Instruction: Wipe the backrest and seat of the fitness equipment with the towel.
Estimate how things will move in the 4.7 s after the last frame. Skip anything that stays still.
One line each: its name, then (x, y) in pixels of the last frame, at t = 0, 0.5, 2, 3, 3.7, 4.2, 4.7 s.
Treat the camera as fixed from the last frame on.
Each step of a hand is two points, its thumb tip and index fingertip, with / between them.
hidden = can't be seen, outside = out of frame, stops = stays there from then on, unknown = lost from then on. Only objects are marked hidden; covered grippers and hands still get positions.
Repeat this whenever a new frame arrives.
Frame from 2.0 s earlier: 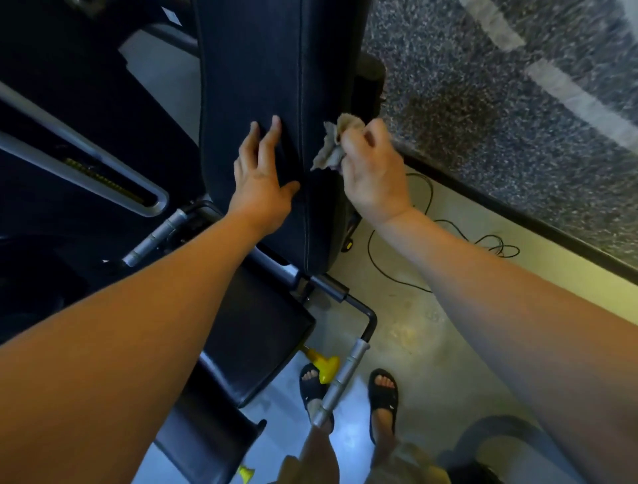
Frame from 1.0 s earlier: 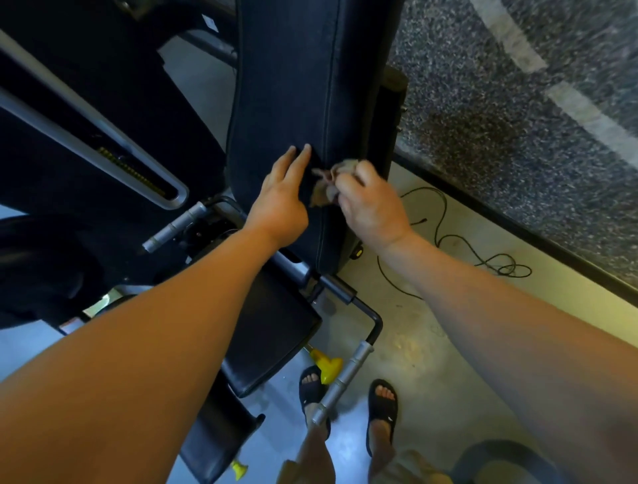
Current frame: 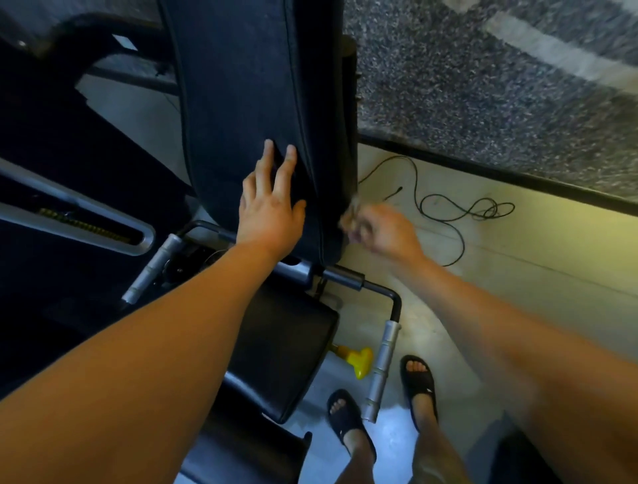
small grey and purple towel: (351, 217) (352, 222) (322, 188) (326, 266) (349, 186) (328, 219) (259, 189)
left hand: (300, 204)/(287, 148) (298, 203)/(286, 149) (274, 217)/(275, 169) (287, 245)/(293, 190) (288, 244)/(295, 185) (277, 239)/(286, 207) (239, 295)/(246, 288)
right hand: (357, 227)/(348, 225) (357, 233)/(348, 232) (325, 204)/(327, 202) (335, 271)/(331, 268) (348, 185)/(351, 181) (329, 213)/(328, 204) (289, 197)/(275, 194)

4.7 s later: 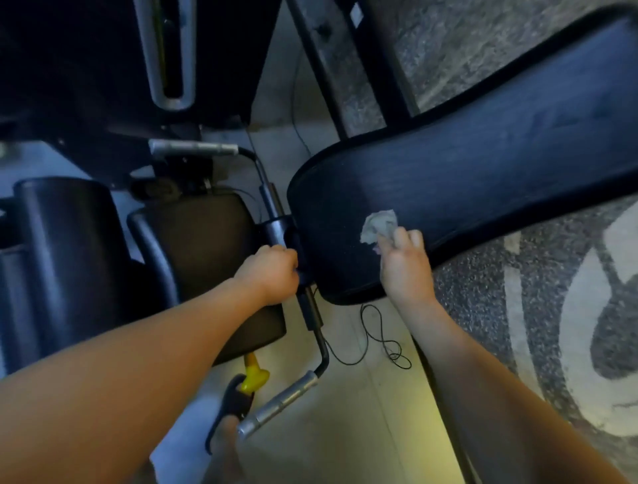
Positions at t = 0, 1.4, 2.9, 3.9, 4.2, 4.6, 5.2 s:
small grey and purple towel: (379, 228) (327, 161) (296, 207) (288, 220) (301, 185) (320, 185) (325, 231)
left hand: (292, 269)/(294, 267) (228, 270)/(237, 232) (234, 271)/(236, 231) (230, 266)/(238, 230) (231, 267)/(239, 230) (240, 270)/(238, 240) (243, 290)/(245, 250)
right hand: (390, 255)/(384, 243) (345, 175)/(334, 152) (300, 226)/(293, 220) (296, 230)/(297, 229) (311, 201)/(311, 201) (332, 203)/(326, 199) (338, 246)/(329, 245)

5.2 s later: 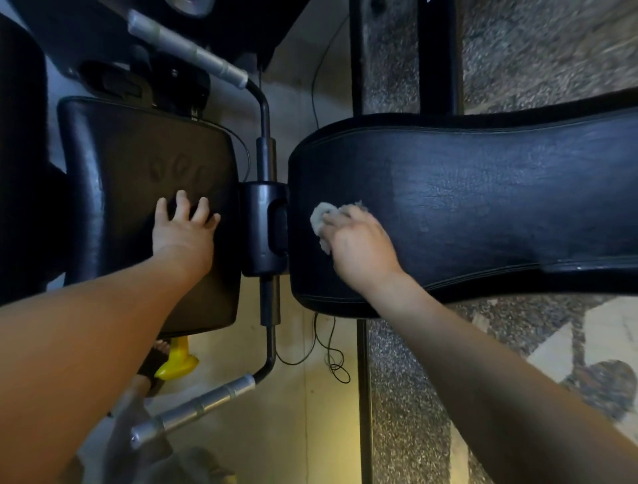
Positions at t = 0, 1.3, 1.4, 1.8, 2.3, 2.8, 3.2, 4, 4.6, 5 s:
small grey and purple towel: (328, 217) (338, 238) (332, 259) (304, 264) (283, 232) (281, 199) (283, 193) hidden hidden (283, 206)
right hand: (339, 241)/(326, 235) (341, 277)/(335, 246) (335, 297)/(328, 264) (312, 296)/(310, 278) (292, 252)/(286, 241) (282, 231)/(283, 229) (280, 228)/(285, 228) (272, 240)/(276, 240) (274, 205)/(280, 198) (277, 248)/(282, 237)

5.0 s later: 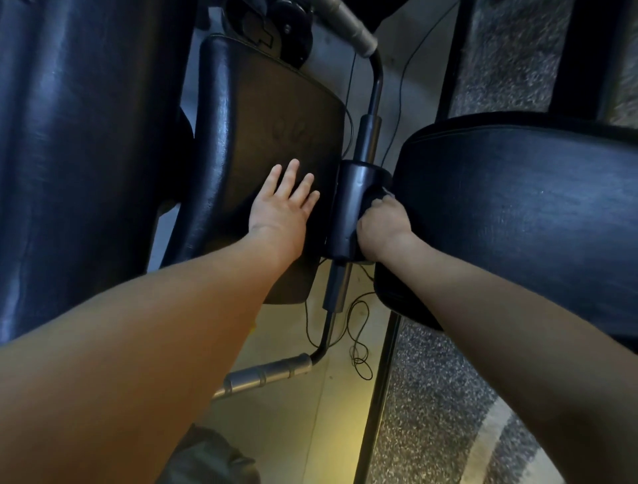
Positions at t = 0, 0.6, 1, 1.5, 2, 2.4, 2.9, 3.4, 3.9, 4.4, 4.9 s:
small grey and purple towel: (386, 195) (375, 266) (407, 290) (501, 288) (615, 246) (450, 257) (465, 202) (625, 237) outside outside outside
left hand: (294, 231)/(316, 183) (294, 236)/(318, 190) (299, 245)/(322, 201) (399, 302)/(443, 262) (439, 290)/(461, 248) (409, 266)/(418, 239) (421, 224)/(427, 205) (566, 225)/(571, 195) outside outside unknown
right hand: (369, 238)/(374, 228) (377, 304)/(377, 302) (415, 333)/(401, 297) (490, 338)/(499, 294) (608, 293)/(613, 244) (455, 294)/(436, 254) (470, 229)/(460, 194) outside/(619, 236) outside outside outside

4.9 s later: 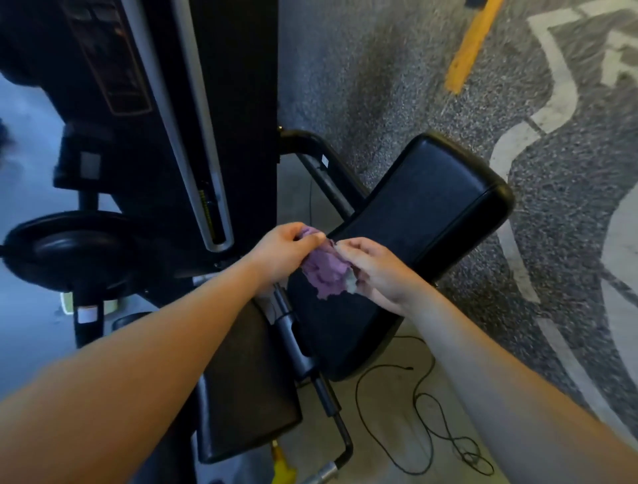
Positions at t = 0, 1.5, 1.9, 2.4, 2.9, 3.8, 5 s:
small grey and purple towel: (326, 265) (365, 173) (421, 141) (389, 173) (400, 150) (369, 196) (339, 236)
left hand: (321, 233)/(324, 243) (355, 159)/(363, 161) (418, 132)/(431, 130) (387, 169)/(391, 160) (398, 149)/(405, 141) (369, 213)/(372, 193) (339, 231)/(339, 215)
right hand: (338, 247)/(335, 257) (399, 168)/(396, 174) (426, 158)/(433, 153) (429, 160)/(447, 144) (428, 158)/(449, 138) (372, 184)/(373, 177) (339, 206)/(345, 206)

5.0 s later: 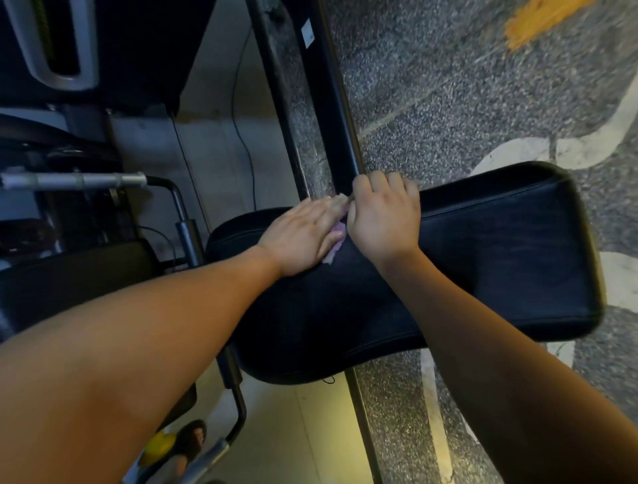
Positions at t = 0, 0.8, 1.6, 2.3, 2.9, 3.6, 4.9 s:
small grey and purple towel: (336, 234) (265, 221) (285, 218) (303, 215) (428, 236) (211, 406) (116, 326)
left hand: (341, 230)/(344, 196) (257, 210)/(269, 201) (215, 232)/(226, 237) (304, 215)/(312, 199) (433, 274)/(447, 235) (219, 384)/(209, 382) (21, 354)/(28, 346)
right hand: (362, 198)/(367, 197) (292, 209)/(318, 216) (291, 206)/(317, 215) (355, 236)/(372, 203) (468, 313)/(491, 270) (215, 410)/(223, 357) (125, 352)/(111, 323)

